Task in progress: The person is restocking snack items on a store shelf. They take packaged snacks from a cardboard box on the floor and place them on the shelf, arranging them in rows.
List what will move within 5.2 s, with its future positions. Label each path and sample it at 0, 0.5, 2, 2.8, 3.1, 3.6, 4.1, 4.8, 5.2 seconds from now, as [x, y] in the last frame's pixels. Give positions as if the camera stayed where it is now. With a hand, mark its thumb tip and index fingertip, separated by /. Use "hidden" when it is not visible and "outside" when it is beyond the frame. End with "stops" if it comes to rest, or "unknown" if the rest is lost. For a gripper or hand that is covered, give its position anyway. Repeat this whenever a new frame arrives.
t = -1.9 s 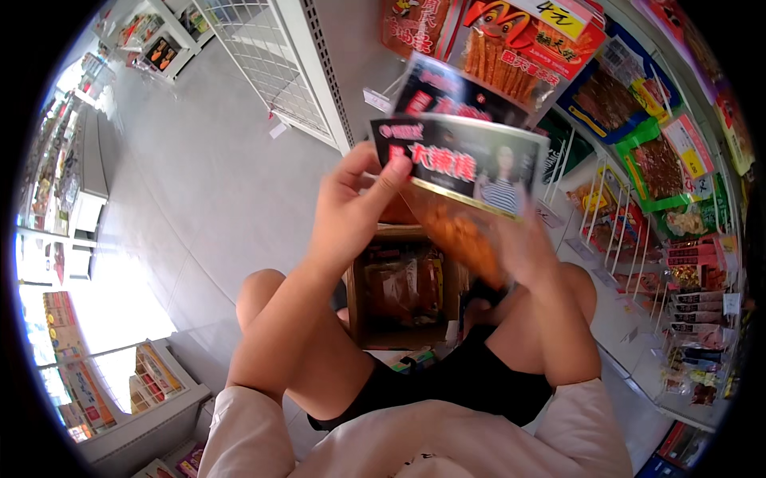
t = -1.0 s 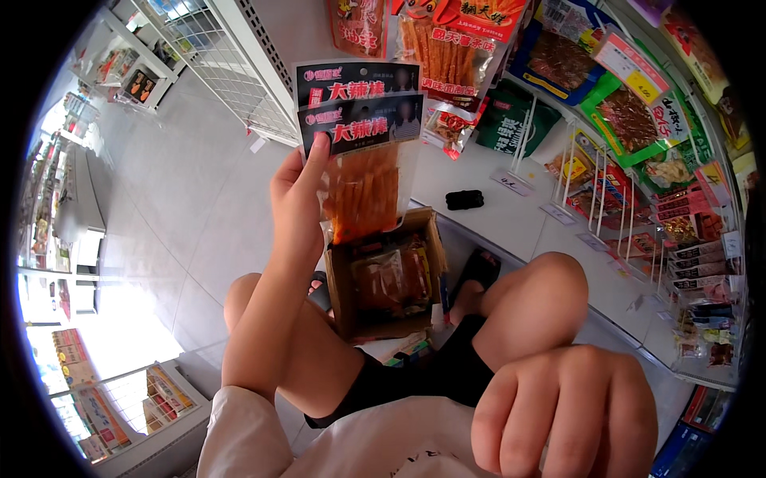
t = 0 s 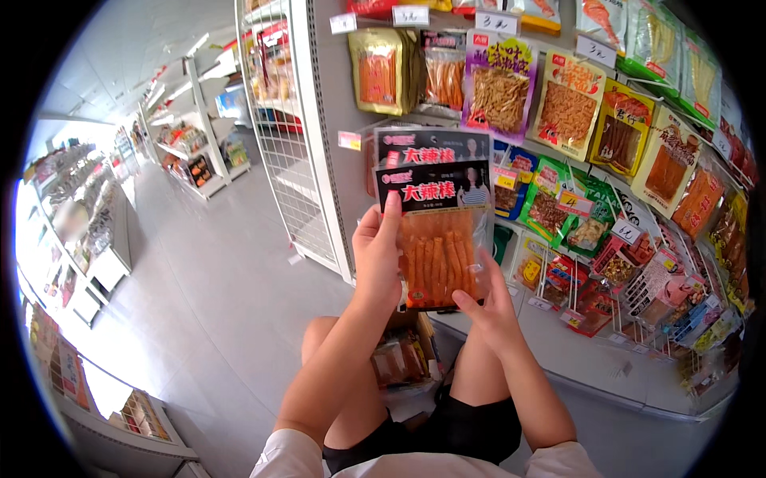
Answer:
black-topped spicy stick packet: [438, 237] [390, 152] [394, 97] [418, 102] [417, 105] [411, 107] [404, 77] [414, 77] [421, 76]
black-topped spicy stick packet: [431, 147] [406, 59] [439, 38] [443, 42] [460, 74] stops
left hand: [393, 199]/[398, 215] [359, 117]/[335, 103] [371, 67]/[372, 58] [407, 74]/[399, 61] [419, 62]/[405, 61] [396, 56]/[397, 62] [389, 40]/[386, 43] [392, 41]/[390, 47] [422, 48]/[392, 35]
right hand: [454, 294]/[475, 250] [410, 202]/[422, 174] [403, 131]/[422, 109] [415, 131]/[435, 117] [418, 135]/[435, 114] [414, 139]/[427, 120] [413, 131]/[420, 118] [430, 130]/[432, 121] [423, 135]/[433, 121]

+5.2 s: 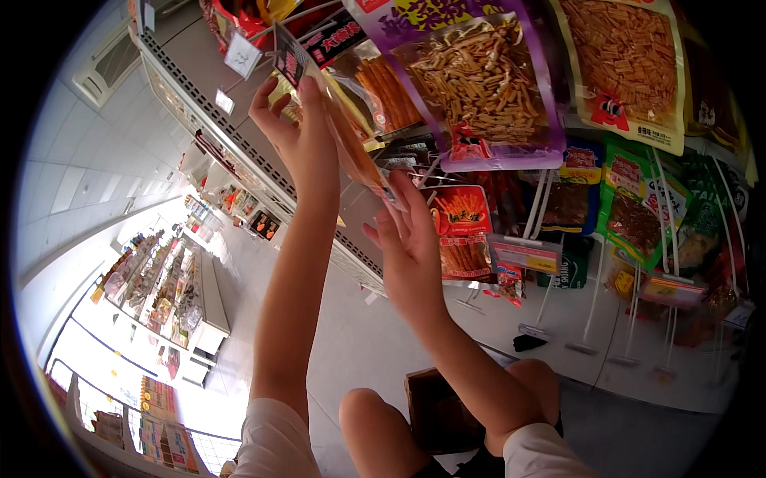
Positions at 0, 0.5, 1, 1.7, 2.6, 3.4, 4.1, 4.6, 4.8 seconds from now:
black-topped spicy stick packet: [337, 119] [365, 95] hidden hidden hidden hidden hidden hidden hidden
black-topped spicy stick packet: hidden hidden hidden hidden hidden [423, 345] [390, 300] [393, 300] [398, 297]
black-topped spicy stick packet: hidden hidden hidden hidden hidden [395, 348] [354, 307] [361, 302] [364, 299]
left hand: [311, 80]/[275, 83] [373, 90]/[352, 67] [292, 294]/[325, 265] [431, 403]/[434, 396] [439, 397]/[436, 392] [403, 369]/[413, 355] [382, 332]/[391, 323] [378, 334]/[393, 333] [372, 325]/[393, 328]
right hand: [382, 214]/[397, 174] [325, 270]/[344, 216] [272, 323]/[251, 325] [456, 381]/[455, 373] [474, 409]/[496, 394] [419, 349]/[426, 322] [391, 319]/[400, 308] [403, 320]/[409, 319] [409, 315]/[420, 320]

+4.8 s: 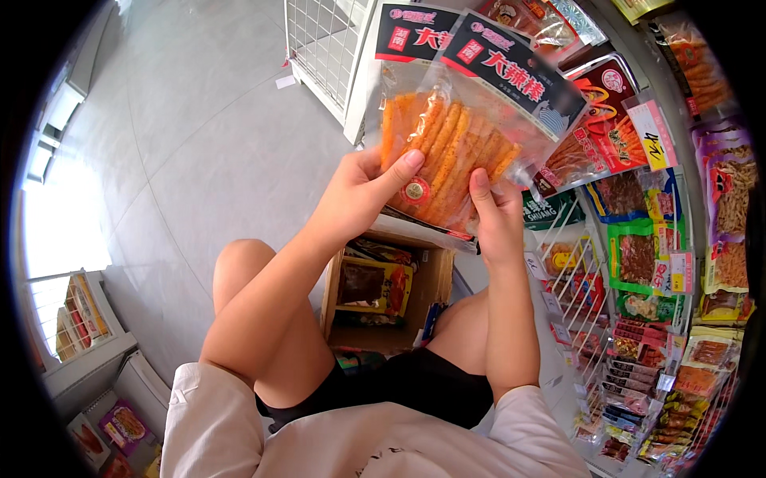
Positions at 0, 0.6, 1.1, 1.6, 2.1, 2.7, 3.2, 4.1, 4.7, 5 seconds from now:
black-topped spicy stick packet: [481, 134] [482, 136] [450, 150] [429, 153] [424, 166] [474, 157] [494, 154] [523, 155] [475, 38] hidden
black-topped spicy stick packet: [405, 90] [396, 99] [351, 91] [354, 107] [358, 114] [362, 130] [330, 153] [420, 156] [447, 156] [509, 191]
left hand: [418, 147]/[425, 166] [418, 165]/[415, 167] [406, 200]/[403, 178] [395, 181]/[385, 148] [392, 153]/[393, 145] [362, 131]/[372, 146] [308, 125]/[322, 152] [384, 180]/[370, 141] [412, 183]/[394, 160] [462, 269]/[432, 185]
right hand: [479, 170]/[460, 176] [460, 173]/[453, 168] [449, 192]/[442, 159] [438, 184]/[428, 169] [427, 188]/[417, 177] [477, 169]/[471, 157] [502, 167]/[495, 153] [478, 158]/[458, 153] [442, 220]/[460, 185] [500, 257]/[513, 226]

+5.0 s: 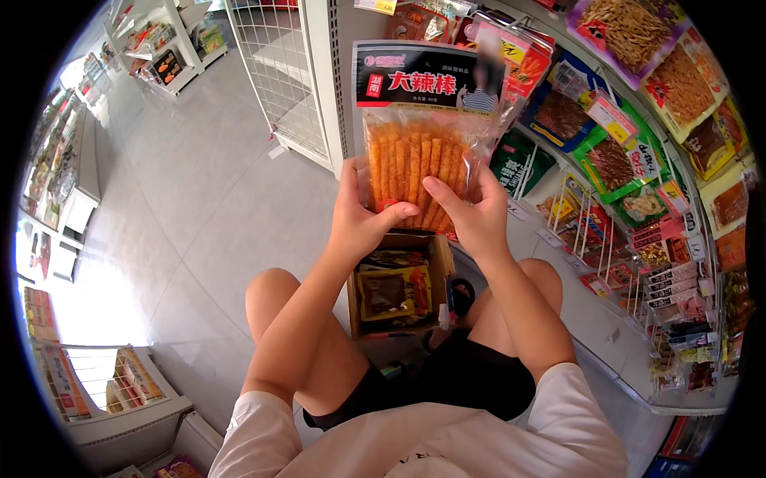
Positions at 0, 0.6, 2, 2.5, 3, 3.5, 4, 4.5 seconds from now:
black-topped spicy stick packet: [421, 137] [465, 104] outside outside outside outside outside outside
left hand: [416, 204]/[377, 161] [457, 184]/[412, 134] outside outside outside outside outside unknown
right hand: [432, 179]/[440, 160] [488, 178]/[502, 129] [561, 14]/outside [536, 1]/outside outside [543, 7]/outside [526, 24]/[552, 17] [526, 38]/[547, 32]

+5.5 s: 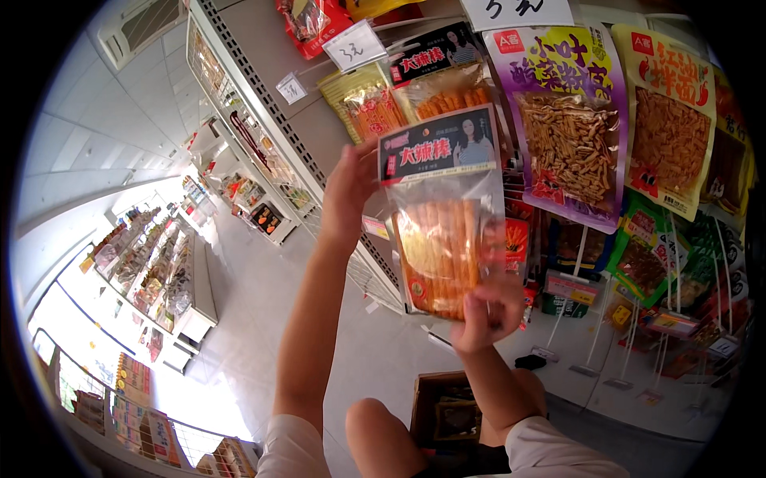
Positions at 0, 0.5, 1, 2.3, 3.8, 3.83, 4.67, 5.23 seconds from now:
black-topped spicy stick packet: [445, 215] [416, 177] [407, 154] [409, 144] [458, 165] stops
yellow snack packet: [457, 418] [457, 418] [457, 418] [457, 418] [457, 418] [457, 418] [457, 418] [482, 416]
left hand: [349, 147]/[373, 135] [367, 109]/[368, 89] [352, 82]/[338, 68] [345, 71]/[351, 59] [415, 398]/[417, 383] [417, 393]/[419, 377] [431, 413]/[432, 401] [409, 420]/[407, 412]
right hand: [467, 295]/[477, 290] [454, 248]/[476, 202] [449, 249]/[468, 202] [453, 250]/[472, 200] [502, 443]/[514, 440] [486, 439]/[494, 442] [466, 440]/[465, 440] [475, 422]/[473, 403]

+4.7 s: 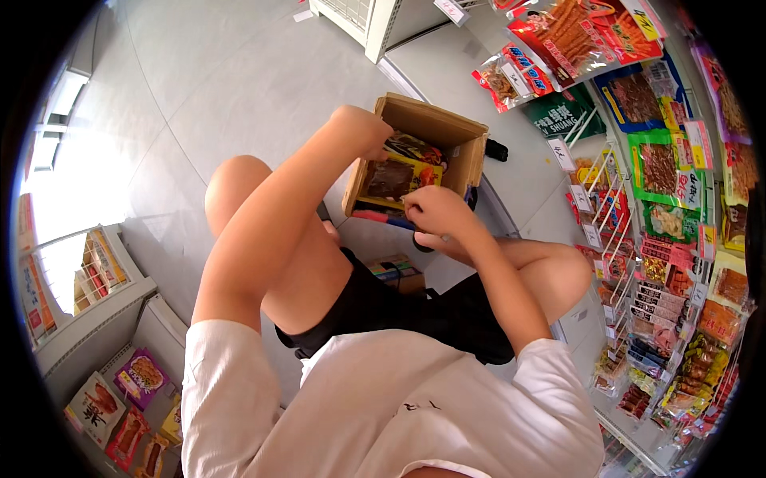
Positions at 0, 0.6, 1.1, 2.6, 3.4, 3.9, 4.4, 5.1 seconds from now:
open cardboard box: [416, 161] [412, 163] [415, 163] [397, 184] stops
green chicken feet packet: hidden hidden hidden [473, 151] [451, 158] [526, 110] [480, 85] [486, 39]
yellow snack packet: [401, 180] [410, 187] [385, 203] [528, 161] [533, 288] [627, 228] [557, 92] [572, 76]
left hand: [382, 160]/[382, 143] [354, 162]/[350, 150] [365, 159]/[374, 142] [437, 141]/[442, 125] [518, 200]/[526, 156] [504, 142]/[524, 119] [493, 70]/[488, 70] [486, 34]/[475, 37]
right hand: [416, 214]/[410, 213] [397, 192]/[399, 167] [401, 216]/[393, 205] [499, 168]/[499, 160] [503, 310]/[563, 289] [637, 247]/[624, 211] [573, 102]/[557, 96] [570, 80]/[552, 67]

